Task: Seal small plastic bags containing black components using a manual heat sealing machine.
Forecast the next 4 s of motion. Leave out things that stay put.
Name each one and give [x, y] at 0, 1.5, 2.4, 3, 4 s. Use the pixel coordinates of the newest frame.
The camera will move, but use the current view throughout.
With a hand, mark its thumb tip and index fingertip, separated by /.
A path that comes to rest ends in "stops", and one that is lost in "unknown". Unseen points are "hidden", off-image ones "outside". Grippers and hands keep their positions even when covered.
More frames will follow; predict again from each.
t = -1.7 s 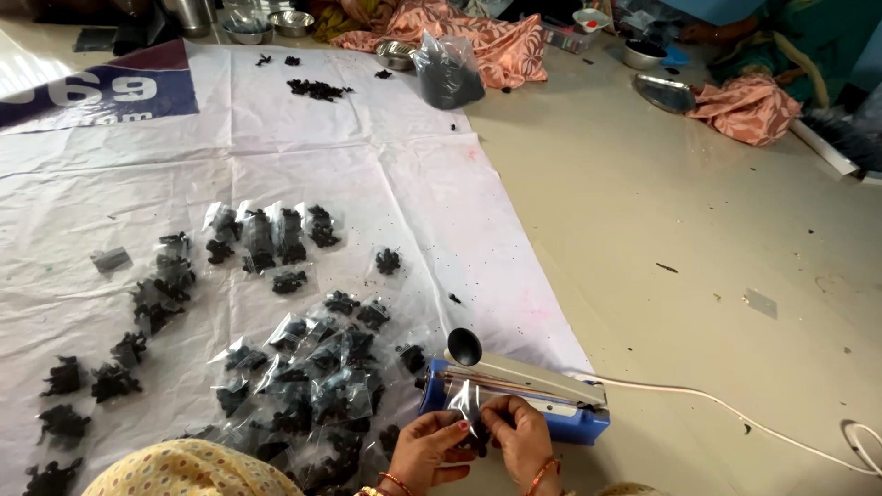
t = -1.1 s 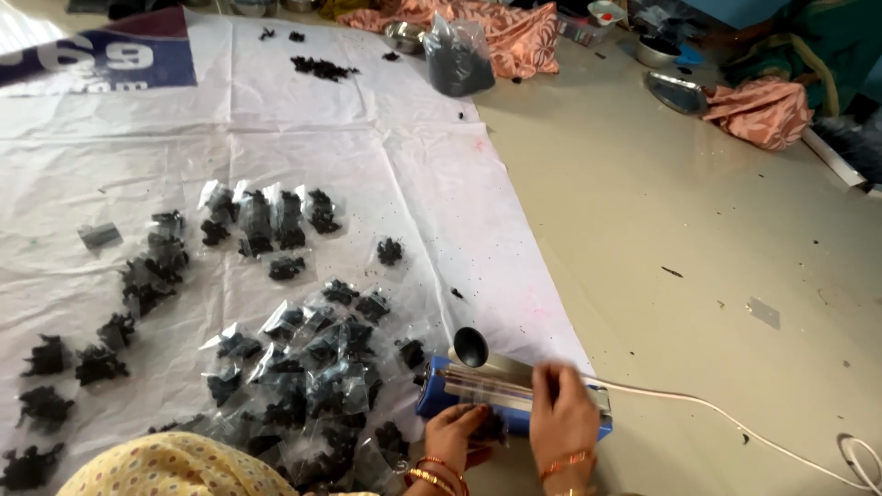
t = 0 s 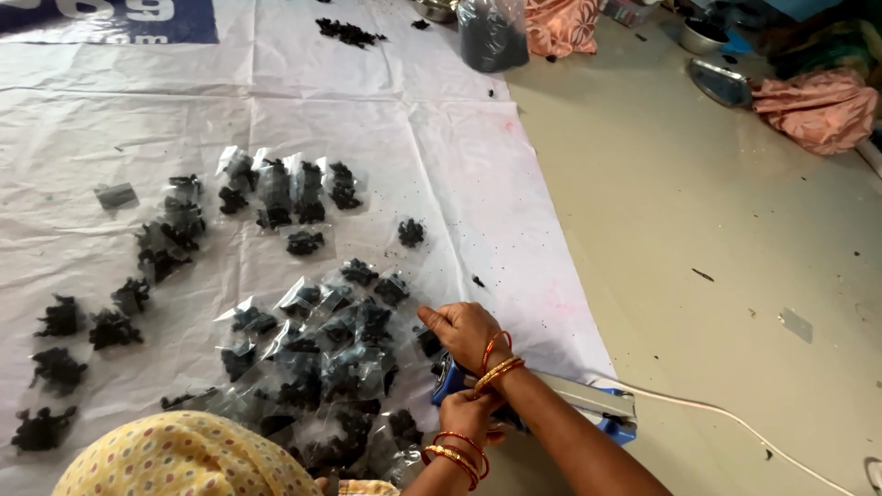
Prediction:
heat sealer arm with black knob: [540, 383] [574, 375] stops
small clear bag of black components: [493, 413] [438, 472] hidden hidden hidden
small clear bag of black components: [113, 329] [113, 329] [147, 328] [346, 372] [526, 444]
left hand: [497, 393]/[498, 398] [430, 439]/[419, 437] [148, 327]/[142, 302] [323, 363]/[327, 332] [511, 421]/[515, 416]
right hand: [419, 311]/[448, 336] [446, 440]/[447, 435] [432, 428]/[433, 402] [382, 408]/[395, 349] [539, 455]/[542, 432]

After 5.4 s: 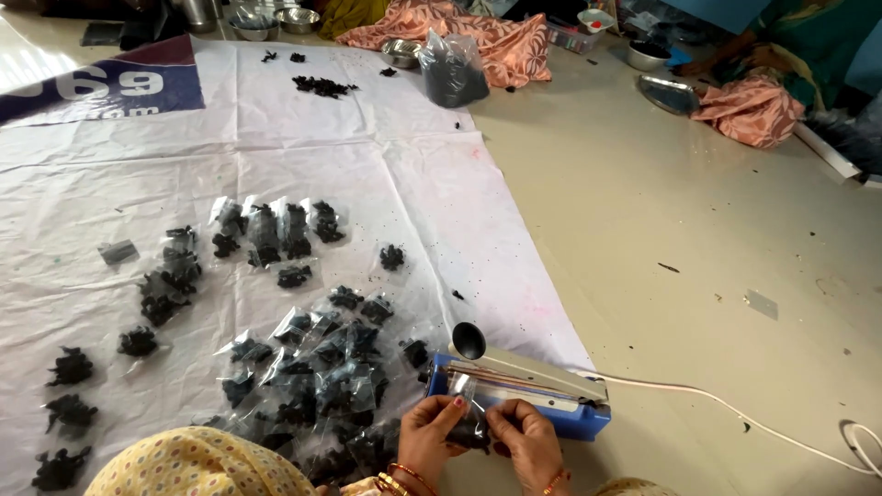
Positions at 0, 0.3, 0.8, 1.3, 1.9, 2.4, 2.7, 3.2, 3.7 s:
heat sealer arm with black knob: [526, 369] [526, 369] [526, 369] [526, 369] [514, 372] [513, 382] [515, 382] [526, 365] [530, 365]
small clear bag of black components: [469, 420] [478, 413] [482, 402] [483, 401] [471, 400] [474, 406] [473, 406] [474, 406] [452, 460]
left hand: [458, 400]/[463, 407] [466, 396]/[469, 404] [470, 391]/[472, 394] [474, 390]/[477, 401] [477, 398]/[477, 410] [480, 399]/[481, 406] [478, 397]/[479, 408] [469, 403]/[469, 407] [444, 445]/[444, 441]
right hand: [492, 413]/[492, 417] [493, 402]/[493, 404] [495, 393]/[513, 397] [500, 392]/[513, 400] [420, 297]/[443, 325] [401, 316]/[435, 343] [406, 319]/[431, 348] [450, 291]/[460, 315] [460, 430]/[464, 433]

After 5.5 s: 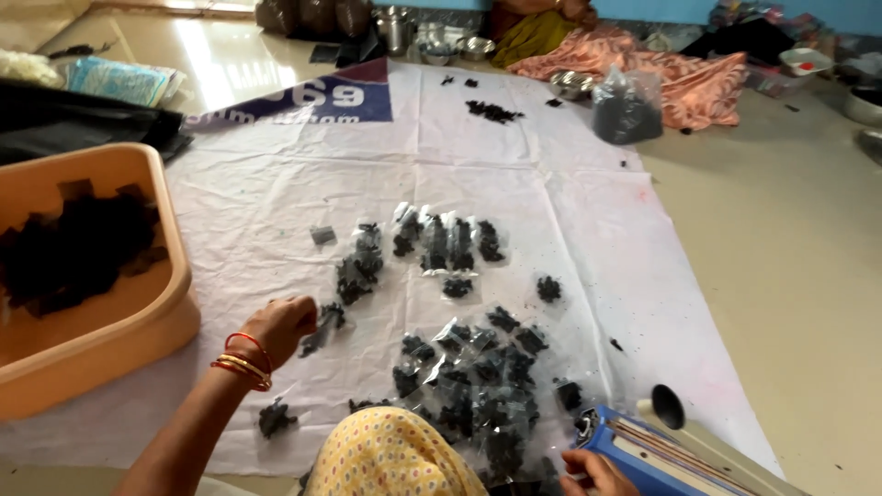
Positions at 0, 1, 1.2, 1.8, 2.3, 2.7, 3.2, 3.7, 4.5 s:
small clear bag of black components: [321, 328] [682, 493] outside outside outside outside outside [635, 482] [649, 468]
left hand: [311, 324]/[308, 322] [650, 477]/[652, 474] [647, 482]/[650, 479] [650, 486]/[657, 479] outside/[659, 486] [654, 495]/[657, 483] [636, 472]/[637, 473] [618, 450]/[625, 457] [630, 448]/[629, 460]

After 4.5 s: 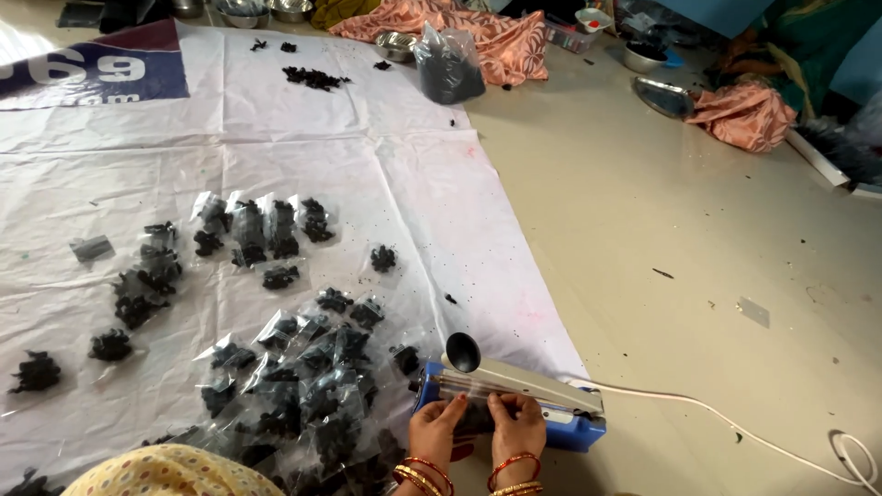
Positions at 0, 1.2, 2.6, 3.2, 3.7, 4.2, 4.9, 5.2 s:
heat sealer arm with black knob: [522, 379] [505, 391] [534, 385] stops
small clear bag of black components: [475, 411] [467, 415] [447, 483] hidden hidden hidden hidden hidden
small clear bag of black components: [110, 344] [110, 344] [110, 344] [110, 344] [134, 352] [175, 336] [465, 422] [476, 434]
left hand: [459, 396]/[461, 407] [470, 410]/[468, 420] [438, 475]/[436, 469] [174, 346]/[178, 342] [131, 357]/[104, 320] [176, 334]/[177, 332] [456, 451]/[458, 410] [471, 455]/[479, 447]
right hand: [493, 395]/[502, 404] [389, 322]/[422, 351] [450, 456]/[453, 453] [391, 417]/[395, 413] unknown

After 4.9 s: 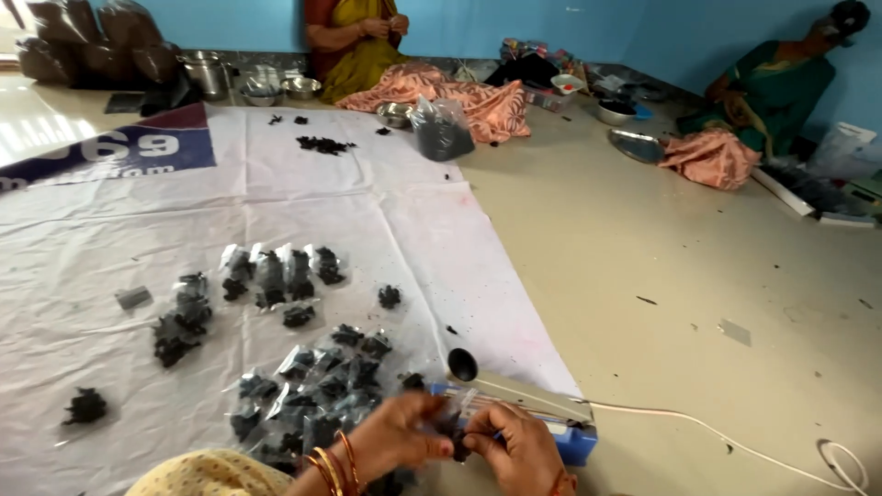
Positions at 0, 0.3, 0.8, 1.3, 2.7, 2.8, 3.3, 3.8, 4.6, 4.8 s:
heat sealer arm with black knob: [518, 393] [518, 393] [518, 393] [518, 393] [518, 393] [518, 393] [518, 393] [518, 393] [518, 393] [500, 391]
small clear bag of black components: [456, 420] [467, 432] [465, 424] [465, 428] [468, 427] [469, 431] [474, 450] [469, 441] [470, 432] [468, 424]
left hand: [448, 440]/[450, 409] [463, 449]/[470, 444] [455, 426]/[459, 429] [452, 417]/[458, 422] [465, 441]/[466, 446] [468, 446]/[469, 449] [478, 455]/[479, 452] [469, 443]/[464, 439] [477, 431]/[473, 438] [480, 429]/[479, 434]
right hand: [468, 443]/[474, 429] [473, 460]/[474, 440] [471, 427]/[486, 406] [480, 428]/[489, 412] [488, 425]/[487, 402] [490, 432]/[485, 405] [483, 456]/[489, 453] [482, 437]/[476, 435] [478, 344]/[478, 338] [416, 331]/[426, 344]

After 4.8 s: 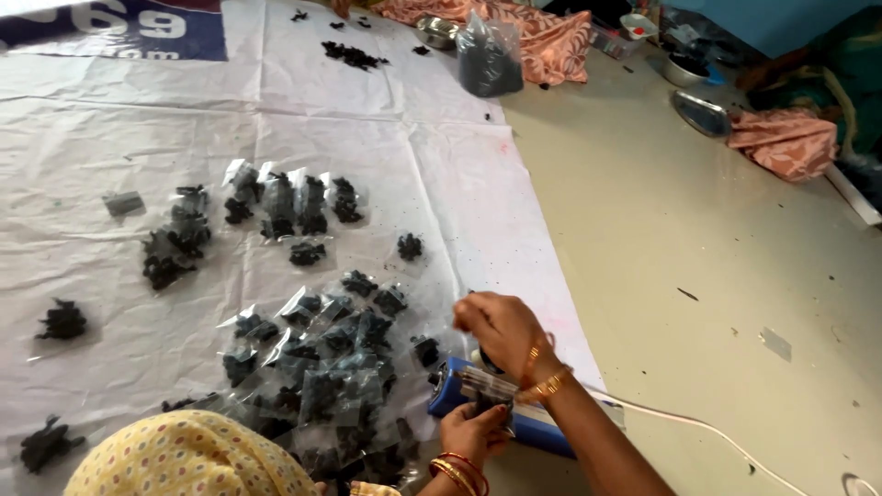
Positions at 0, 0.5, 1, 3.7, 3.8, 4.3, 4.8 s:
heat sealer arm with black knob: [543, 382] [540, 393] [541, 395] [564, 378] stops
small clear bag of black components: [63, 321] [63, 321] [63, 321] [214, 303] [300, 328] [495, 413] [516, 427]
left hand: [500, 406]/[498, 410] [506, 405]/[501, 411] [504, 407]/[501, 412] [193, 309]/[199, 309] [266, 350]/[276, 347] [484, 394]/[488, 367] [495, 422]/[505, 415]
right hand: [461, 302]/[466, 317] [431, 310]/[461, 344] [427, 316]/[458, 344] [414, 425]/[417, 391] [405, 423]/[410, 370] [512, 443]/[518, 427] [510, 456]/[511, 413]

